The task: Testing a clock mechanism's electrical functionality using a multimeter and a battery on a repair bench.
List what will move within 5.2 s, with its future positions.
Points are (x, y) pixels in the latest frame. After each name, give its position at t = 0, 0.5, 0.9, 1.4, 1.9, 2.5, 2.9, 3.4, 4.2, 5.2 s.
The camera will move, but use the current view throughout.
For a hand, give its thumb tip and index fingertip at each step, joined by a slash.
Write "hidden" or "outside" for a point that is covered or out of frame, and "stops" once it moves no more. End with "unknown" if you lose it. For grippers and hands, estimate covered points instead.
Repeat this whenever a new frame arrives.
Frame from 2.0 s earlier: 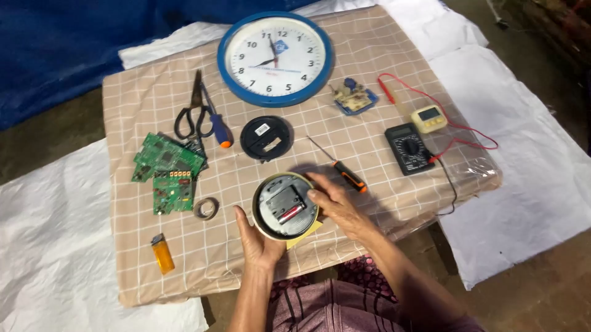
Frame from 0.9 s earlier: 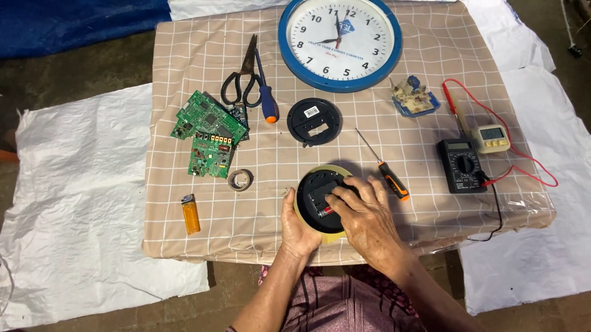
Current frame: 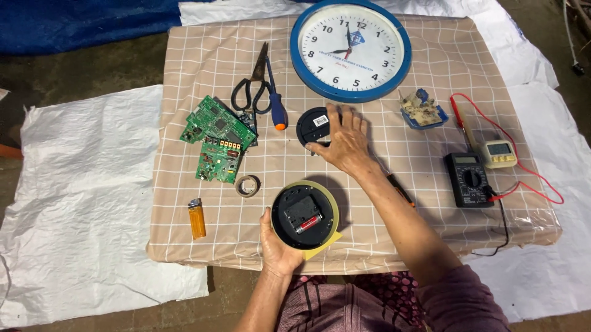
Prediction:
yellow round clock housing: (307, 219) (293, 212) (290, 208) (315, 188) (324, 193) (308, 183) (308, 183) (315, 190) stops
black round clock mechanism with red battery: (303, 216) (290, 210) (288, 206) (312, 186) (314, 181) hidden hidden hidden hidden hidden
black round back cover with barcode sticker: (320, 128) (318, 127) (320, 124) (346, 121) (342, 156) (338, 169) (339, 171) (347, 168) stops
left hand: (270, 208)/(294, 200) (256, 208)/(281, 195) (249, 199)/(279, 187) (277, 180)/(304, 171) (292, 164)/(321, 156) (296, 172)/(327, 160) (295, 173)/(324, 158) (297, 171)/(328, 160) (304, 170)/(336, 159) (303, 169)/(334, 158)
right hand: (310, 148)/(330, 106) (296, 149)/(315, 104) (303, 142)/(320, 97) (326, 147)/(348, 81) (324, 187)/(341, 112) (320, 201)/(336, 135) (320, 203)/(335, 138) (328, 201)/(350, 132) (330, 205)/(348, 135) (328, 200)/(344, 133)

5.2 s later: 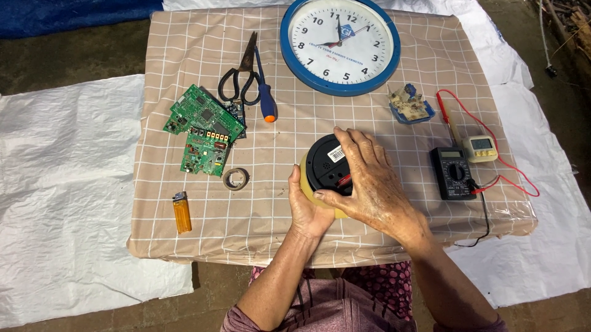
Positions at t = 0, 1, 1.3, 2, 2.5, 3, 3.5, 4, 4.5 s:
yellow round clock housing: (308, 184) (347, 196) (350, 198) (346, 198) (344, 204) (341, 206) (338, 209) (330, 208) (324, 210)
black round back cover with barcode sticker: (336, 166) (357, 184) (360, 188) (356, 189) (351, 195) (347, 198) (340, 200) (331, 199) (323, 202)
left hand: (293, 163)/(324, 153) (311, 169)/(339, 168) (313, 173)/(341, 173) (309, 176)/(336, 172) (306, 180)/(336, 177) (307, 184)/(332, 181) (297, 192)/(303, 176) (300, 197)/(301, 177) (291, 189)/(296, 175)
right hand: (318, 194)/(335, 127) (379, 160)/(374, 139) (390, 165)/(379, 147) (388, 168)/(378, 151) (391, 168)/(373, 156) (383, 172)/(367, 162) (370, 178)/(360, 165) (367, 190)/(356, 170) (358, 222)/(352, 175)

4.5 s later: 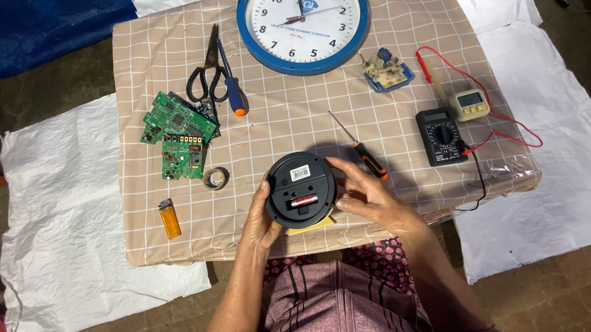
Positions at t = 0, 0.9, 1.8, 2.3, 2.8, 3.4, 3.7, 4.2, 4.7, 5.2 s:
yellow round clock housing: (302, 198) (302, 198) (304, 195) (302, 197) (303, 200) (305, 186) (303, 184) stops
black round back cover with barcode sticker: (300, 190) (301, 189) (303, 187) (302, 191) (303, 194) (305, 179) (303, 176) (305, 170) stops
left hand: (268, 182)/(276, 167) (269, 182)/(278, 164) (268, 180)/(280, 156) (263, 185)/(279, 161) (270, 177)/(287, 161) (274, 165)/(282, 154) (277, 161)/(287, 150) (284, 156)/(289, 145) (274, 164)/(276, 156) (272, 175)/(271, 171)
right hand: (332, 206)/(324, 158) (331, 211)/(327, 165) (336, 207)/(331, 161) (337, 207)/(331, 165) (334, 211)/(326, 164) (325, 169)/(320, 151) (322, 168)/(319, 149) (324, 154)/(322, 142) (334, 154)/(333, 151) (328, 157)/(326, 151)

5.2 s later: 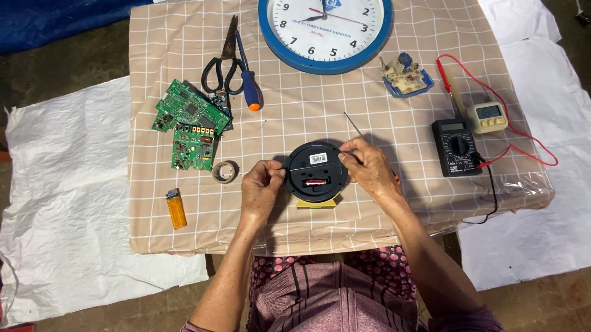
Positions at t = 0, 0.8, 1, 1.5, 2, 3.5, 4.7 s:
black round back cover with barcode sticker: (316, 171) (316, 168) (316, 168) (316, 169) (313, 154) (303, 117) (303, 117)
left hand: (283, 172)/(282, 168) (285, 168)/(285, 161) (284, 167)/(284, 160) (285, 169)/(286, 163) (283, 155)/(283, 152) (278, 184)/(277, 174) (323, 210)/(291, 159)
right hand: (342, 158)/(340, 152) (344, 159)/(343, 152) (344, 160)/(343, 151) (345, 162)/(344, 153) (349, 141)/(346, 129) (331, 148)/(324, 135) (320, 173)/(305, 178)

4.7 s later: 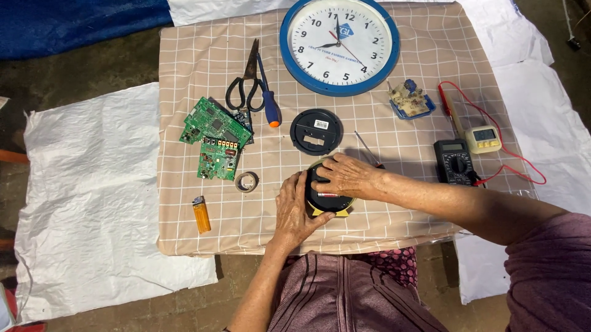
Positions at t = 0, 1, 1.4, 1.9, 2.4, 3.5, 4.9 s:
yellow round clock housing: (330, 189) (329, 189) (329, 188) (329, 188) (342, 185) stops
black round clock mechanism with red battery: (330, 188) (329, 188) (329, 187) (329, 186) (331, 183) (339, 216) (351, 214)
left hand: (334, 217)/(306, 170) (332, 217)/(306, 169) (333, 217)/(306, 170) (332, 217)/(306, 171) (324, 211)/(293, 169) (295, 189)/(325, 185) (299, 191)/(332, 188)
right hand: (330, 183)/(318, 187) (331, 185)/(318, 185) (332, 184)/(318, 187) (336, 180)/(319, 184) (342, 178)/(321, 179) (336, 215)/(314, 205) (450, 167)/(456, 164)

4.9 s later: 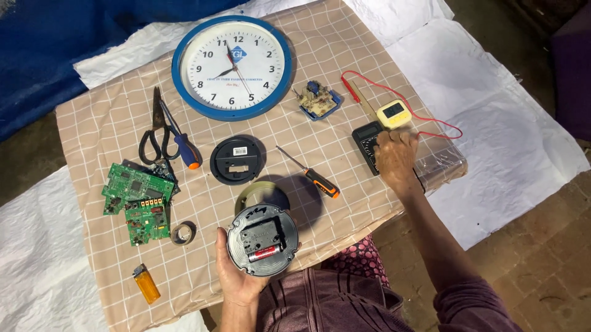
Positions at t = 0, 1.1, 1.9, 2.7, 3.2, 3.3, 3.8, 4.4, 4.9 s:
black round clock mechanism with red battery: (262, 240) (255, 234) (250, 222) (237, 224) (227, 231) (229, 231) (240, 240) (240, 246) (236, 256)
red multimeter probe: (350, 89) (350, 89) (347, 85) (372, 68) (448, 131) (450, 133) (319, 283) (305, 274) (298, 291)
left hand: (220, 229)/(254, 213) (212, 223)/(248, 204) (204, 214)/(245, 196) (187, 226)/(224, 200) (175, 236)/(213, 208) (174, 237)/(213, 208) (184, 244)/(223, 215) (185, 250)/(231, 219) (177, 256)/(232, 217)
right hand: (377, 146)/(381, 142) (415, 102)/(408, 103) (355, 89)/(359, 92) (377, 65)/(378, 71) (483, 102)/(483, 88) (458, 131)/(463, 116) (313, 274)/(301, 257) (306, 265)/(293, 253) (297, 283)/(288, 265)

